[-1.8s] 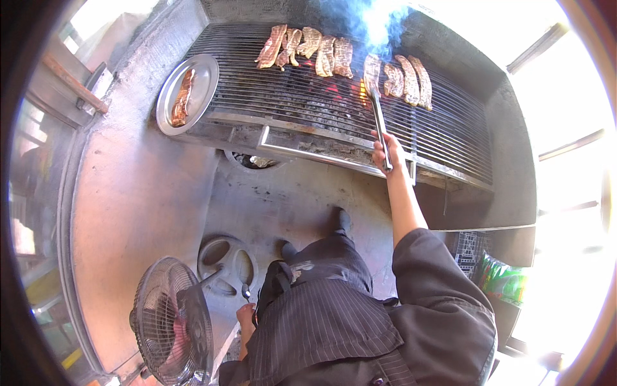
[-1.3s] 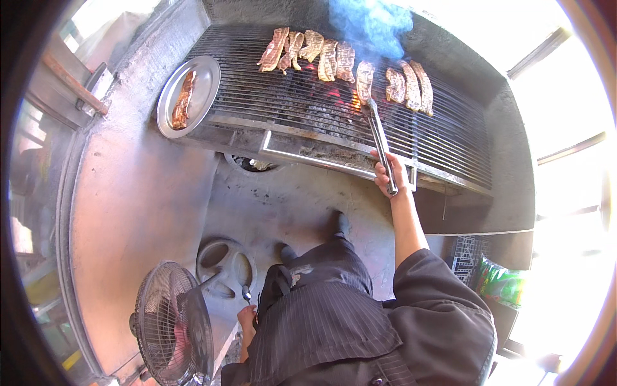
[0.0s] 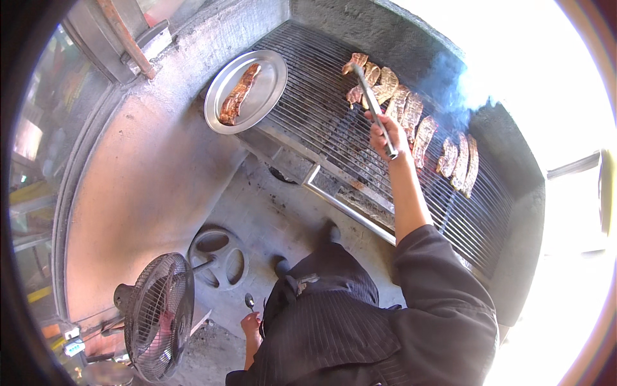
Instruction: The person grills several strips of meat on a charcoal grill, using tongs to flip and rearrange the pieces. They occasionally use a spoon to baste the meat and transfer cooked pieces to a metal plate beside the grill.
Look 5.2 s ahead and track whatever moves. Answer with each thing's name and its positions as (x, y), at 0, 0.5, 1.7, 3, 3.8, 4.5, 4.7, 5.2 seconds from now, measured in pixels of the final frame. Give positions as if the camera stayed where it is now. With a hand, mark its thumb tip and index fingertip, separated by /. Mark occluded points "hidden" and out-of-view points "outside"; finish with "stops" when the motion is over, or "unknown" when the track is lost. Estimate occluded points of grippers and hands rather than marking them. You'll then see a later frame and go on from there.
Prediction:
metal tongs: (374, 109) (467, 138) (469, 138) (456, 142) (463, 146) (467, 158) (468, 154) (472, 149)
metal spoon: (253, 310) (237, 295) (282, 297) (285, 287) (280, 287) (281, 288) stops
long pinkish meat strip: (355, 64) (419, 111) (437, 139) (434, 139) (435, 138) stops
left hand: (256, 313)/(259, 313) (239, 297)/(241, 298) (286, 299)/(288, 301) (287, 290)/(289, 291) (284, 291)/(285, 292) (284, 292)/(286, 292) stops
right hand: (381, 116)/(367, 115) (481, 158)/(461, 147) (475, 137)/(461, 133) (458, 152)/(458, 156) (465, 161)/(466, 165) (473, 164)/(463, 163) (472, 161)/(465, 164) (479, 155)/(470, 155)

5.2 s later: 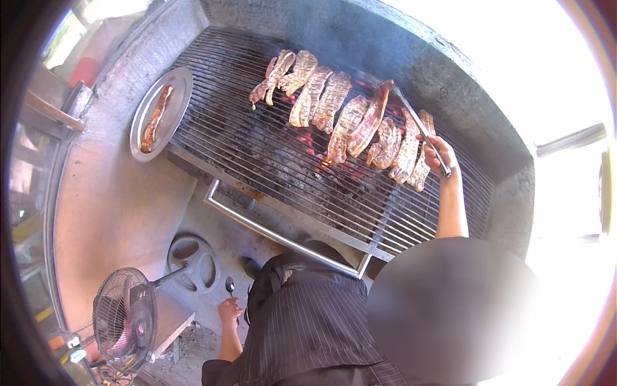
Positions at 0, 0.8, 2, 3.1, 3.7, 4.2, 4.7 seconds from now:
metal tongs: (421, 129) (425, 134) (347, 214) (373, 235) (398, 186) (380, 204) (374, 213)
metal spoon: (232, 295) (231, 294) (202, 281) (201, 289) (199, 279) (201, 292) (202, 283)
left hand: (234, 299)/(238, 300) (233, 298)/(237, 297) (202, 283)/(206, 284) (202, 293)/(206, 293) (201, 281)/(203, 283) (204, 296)/(204, 293) (203, 285)/(205, 286)
right hand: (431, 136)/(418, 138) (432, 140)/(423, 145) (355, 227)/(339, 221) (374, 247)/(361, 239) (397, 195)/(389, 195) (381, 220)/(395, 223) (377, 221)/(366, 214)

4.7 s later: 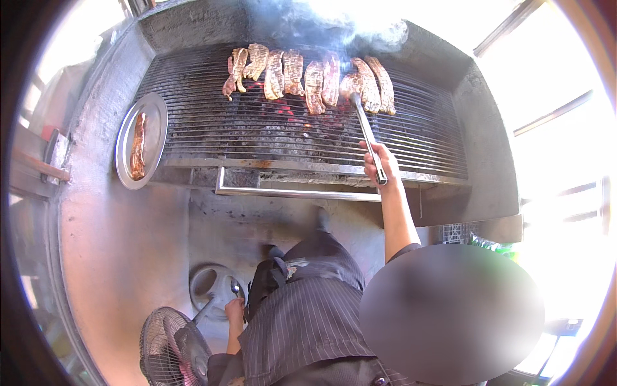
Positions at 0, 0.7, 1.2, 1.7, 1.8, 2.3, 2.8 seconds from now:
metal tongs: (368, 137) (352, 140) (364, 144) (355, 140) (357, 146) (349, 161) (334, 181)
metal spoon: (238, 296) (238, 300) (243, 300) (239, 297) (236, 296) (246, 299) (238, 280)
left hand: (241, 298)/(242, 298) (242, 302)/(245, 301) (244, 305)/(245, 302) (240, 299)/(243, 299) (238, 299)/(242, 299) (247, 303)/(249, 301) (245, 282)/(246, 274)
right hand: (374, 145)/(362, 145) (356, 143)/(343, 140) (368, 152)/(355, 154) (359, 155)/(363, 157) (363, 166)/(369, 168) (339, 190)/(376, 176) (299, 289)/(283, 272)

